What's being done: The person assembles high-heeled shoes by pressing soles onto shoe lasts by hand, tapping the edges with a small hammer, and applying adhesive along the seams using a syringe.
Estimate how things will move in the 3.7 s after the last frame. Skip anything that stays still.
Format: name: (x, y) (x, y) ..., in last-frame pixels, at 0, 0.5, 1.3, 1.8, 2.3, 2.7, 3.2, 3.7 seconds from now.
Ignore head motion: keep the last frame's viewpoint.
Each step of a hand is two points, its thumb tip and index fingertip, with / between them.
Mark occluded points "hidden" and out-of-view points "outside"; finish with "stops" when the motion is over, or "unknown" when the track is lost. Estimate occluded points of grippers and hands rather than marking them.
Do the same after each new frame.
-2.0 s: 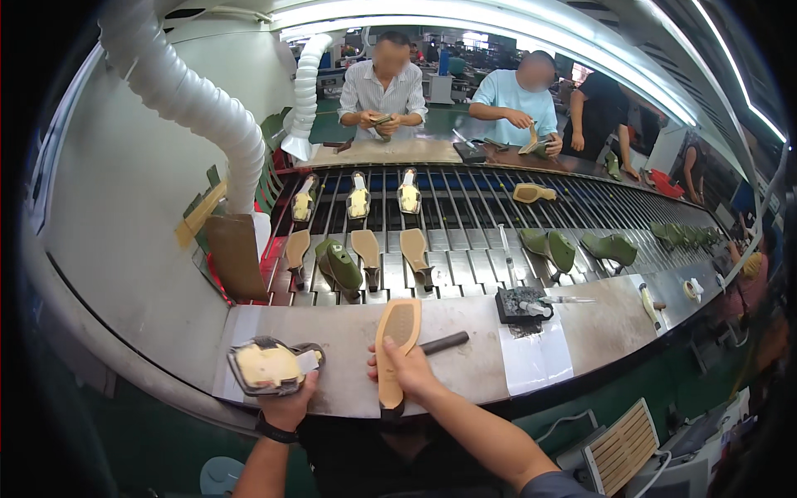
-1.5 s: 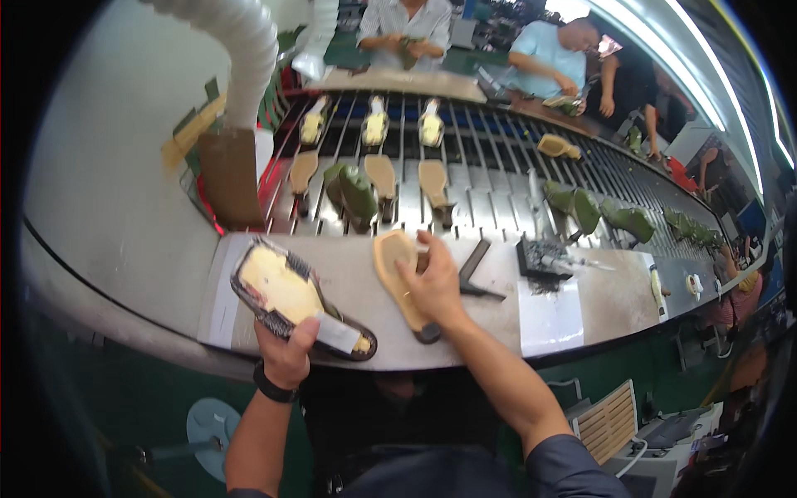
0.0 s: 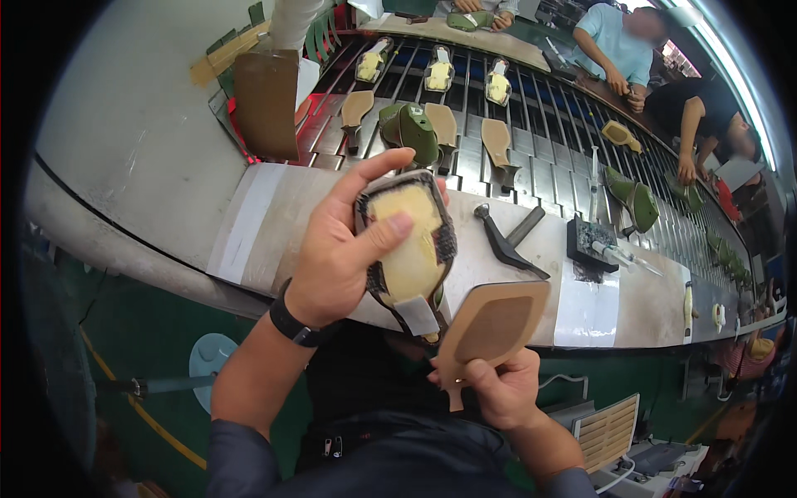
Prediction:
green shoe upper on last: (406, 249) (402, 265) (394, 266) (397, 234) (400, 261) (392, 238) (353, 298) (326, 289)
tan sole with heel: (488, 336) (424, 314) (421, 319) (444, 286) (453, 251) (447, 246) (363, 341) (296, 321)
left hand: (408, 210)/(403, 148) (421, 343)/(440, 223) (410, 303)/(436, 233) (407, 248)/(441, 192) (397, 164)/(446, 152) (406, 229)/(424, 154) (308, 306)/(308, 287) (284, 272)/(271, 253)
right hand: (477, 351)/(450, 345) (427, 350)/(410, 355) (415, 353)/(402, 352) (454, 300)/(421, 308) (468, 248)/(437, 270) (462, 252)/(438, 264) (365, 368)/(379, 376) (329, 352)/(348, 349)

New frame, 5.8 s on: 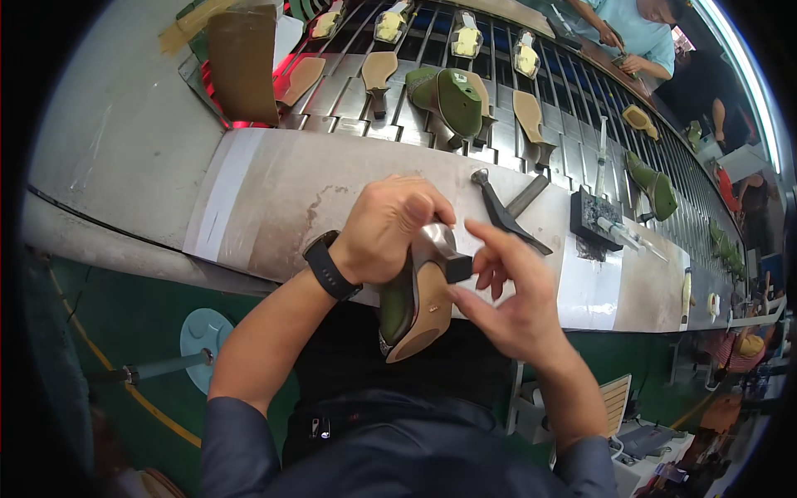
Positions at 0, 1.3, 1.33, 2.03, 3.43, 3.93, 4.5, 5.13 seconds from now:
green shoe upper on last: (401, 293) (390, 257) (390, 260) (397, 256) (331, 240) (333, 251) (333, 254) (347, 239)
tan sole with heel: (430, 305) (418, 267) (419, 270) (427, 267) (349, 255) (340, 278) (336, 292) (353, 275)
left hand: (410, 187)/(437, 212) (427, 149)/(435, 172) (430, 145)/(438, 168) (439, 147)/(435, 165) (322, 301)/(298, 224) (346, 304)/(326, 246) (347, 306)/(332, 261) (363, 331)/(337, 250)
right hand: (454, 293)/(466, 225) (425, 202)/(429, 183) (425, 196)/(430, 177) (413, 208)/(436, 211) (371, 258)/(378, 208) (352, 280)/(348, 227) (357, 284)/(353, 237) (372, 274)/(366, 212)

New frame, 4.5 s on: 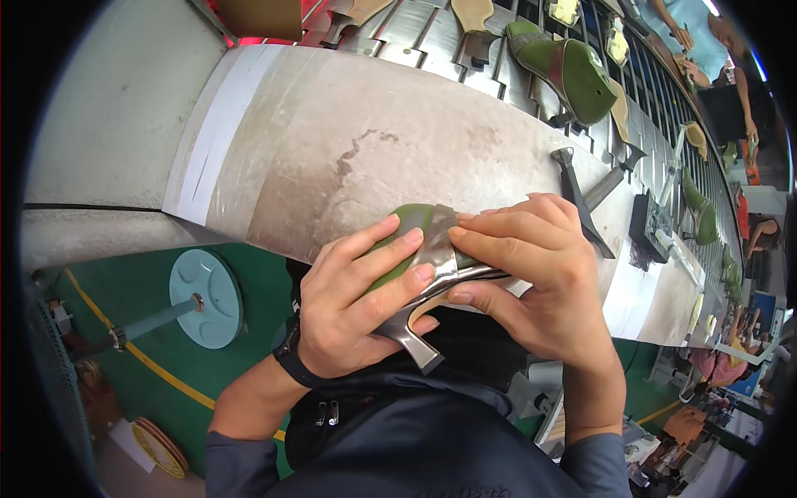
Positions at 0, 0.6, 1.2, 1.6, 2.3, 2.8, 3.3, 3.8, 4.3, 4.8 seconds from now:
green shoe upper on last: (426, 249) (448, 229) (469, 217) (481, 209) (499, 204) (496, 195) (501, 196) (507, 194) (474, 198) (478, 197)
tan sole with heel: (430, 305) (450, 281) (471, 259) (505, 225) (520, 207) (517, 198) (519, 199) (494, 225) (467, 254) (481, 235)
small black hammer: (585, 202) (585, 202) (585, 202) (561, 220) (625, 199) (592, 220) (601, 180) (569, 297) (550, 300) (508, 349)
left hand: (429, 313)/(431, 263) (450, 348)/(438, 247) (459, 252)/(439, 237) (485, 241)/(490, 139) (495, 234)/(531, 141) (484, 242)/(510, 132) (483, 243)/(510, 134) (488, 242)/(509, 135) (469, 229)/(463, 151) (469, 217)/(459, 163)
right hand: (460, 296)/(466, 234) (469, 276)/(483, 198) (490, 225)/(499, 163) (596, 235)/(576, 196) (649, 161)/(611, 150) (581, 185)/(573, 169) (587, 134)/(572, 131) (529, 280)/(549, 229) (516, 279)/(543, 238) (460, 330)/(476, 286)

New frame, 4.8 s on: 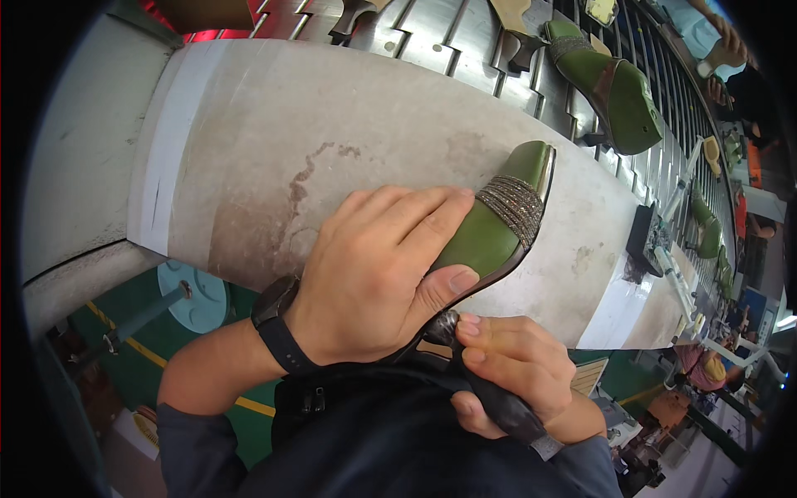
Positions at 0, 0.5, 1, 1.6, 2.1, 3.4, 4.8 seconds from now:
green shoe upper on last: (479, 243) (469, 212) (455, 206) (504, 255) (389, 294) (345, 224) (360, 227)
tan sole with heel: (479, 289) (498, 237) (488, 224) (581, 315) (515, 402) (392, 244) (406, 220)
small black hammer: (496, 388) (615, 304) (599, 158) (689, 449) (692, 472) (493, 372) (501, 244)
left hand: (467, 269)/(460, 193) (511, 254)/(479, 140) (474, 244)/(478, 149) (578, 323)/(702, 199) (528, 359)/(662, 325) (395, 323)/(377, 313) (406, 329)/(382, 327)
right hand: (448, 382)/(468, 346) (603, 288)/(601, 253) (575, 106)/(559, 112) (690, 479)/(732, 393) (661, 492)/(705, 433) (440, 372)/(442, 341) (436, 236)/(434, 224)

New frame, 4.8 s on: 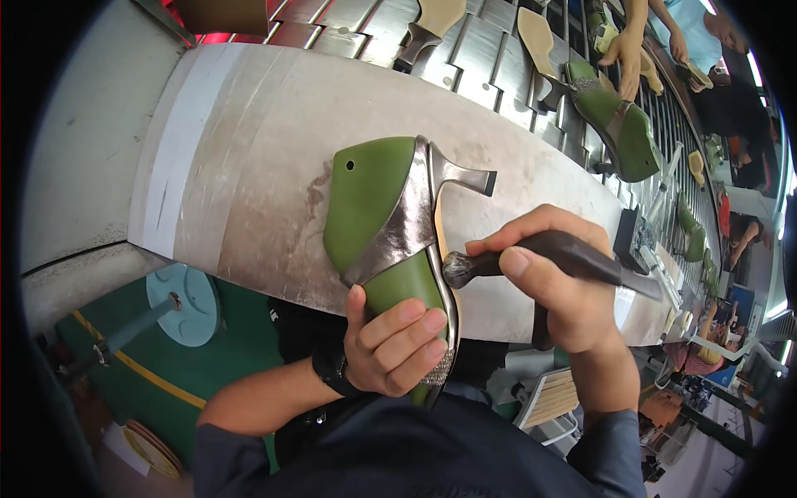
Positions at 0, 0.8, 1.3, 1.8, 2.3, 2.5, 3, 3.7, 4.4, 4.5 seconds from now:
green shoe upper on last: (392, 243) (380, 244) (308, 215) (404, 105) (365, 0) stops
tan sole with heel: (445, 237) (433, 239) (325, 275) (362, 171) hidden hidden hidden hidden hidden hidden
small black hammer: (548, 259) (537, 227) (545, 245) stops
green shoe upper on last: outside outside outside outside outside outside outside outside (253, 210) (249, 201)
tan sole with heel: (539, 50) (539, 50) (539, 50) (539, 50) (539, 50) (537, 44) outside outside (447, 170) (440, 188)
left hand: (441, 342)/(433, 341) (419, 331)/(424, 332) (234, 359)/(233, 254) (323, 215)/(294, 159) (356, 240)/(348, 210) (357, 243)/(348, 213) (347, 254)/(336, 224) (340, 238)/(328, 189) (256, 276)/(217, 153) (216, 234)/(210, 127)
right hand: (500, 253)/(491, 242) (480, 227)/(470, 226) (517, 323)/(522, 273) (517, 117)/(463, 92) outside (533, 62)/(543, 46) outside outside (468, 162)/(512, 132) (502, 166)/(550, 138)

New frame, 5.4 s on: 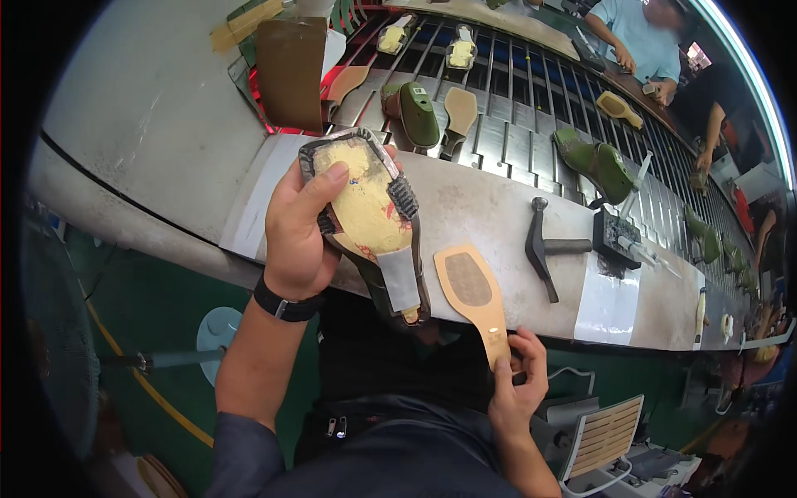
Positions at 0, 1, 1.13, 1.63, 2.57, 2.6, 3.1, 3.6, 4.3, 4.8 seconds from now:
green shoe upper on last: (369, 222) (432, 229) (418, 234) (411, 239) (392, 254) (395, 255) (401, 245) (390, 230) (345, 284) (334, 273)
tan sole with heel: (478, 301) (454, 307) (441, 312) (433, 308) (463, 285) (466, 284) (477, 263) (451, 264) (344, 335) (288, 294)
left hand: (338, 159)/(364, 141) (417, 213)/(447, 180) (383, 283)/(448, 194) (416, 338)/(442, 216) (359, 162)/(460, 176) (367, 152)/(466, 170) (402, 147)/(463, 147) (377, 210)/(443, 159) (320, 274)/(285, 251) (282, 234)/(271, 215)
right hand: (499, 357)/(516, 338) (456, 326)/(425, 327) (447, 334)/(417, 336) (441, 334)/(408, 334) (469, 285)/(426, 295) (476, 278)/(431, 287) (481, 251)/(445, 257) (471, 269)/(433, 279) (332, 356)/(350, 356) (310, 337)/(329, 330)

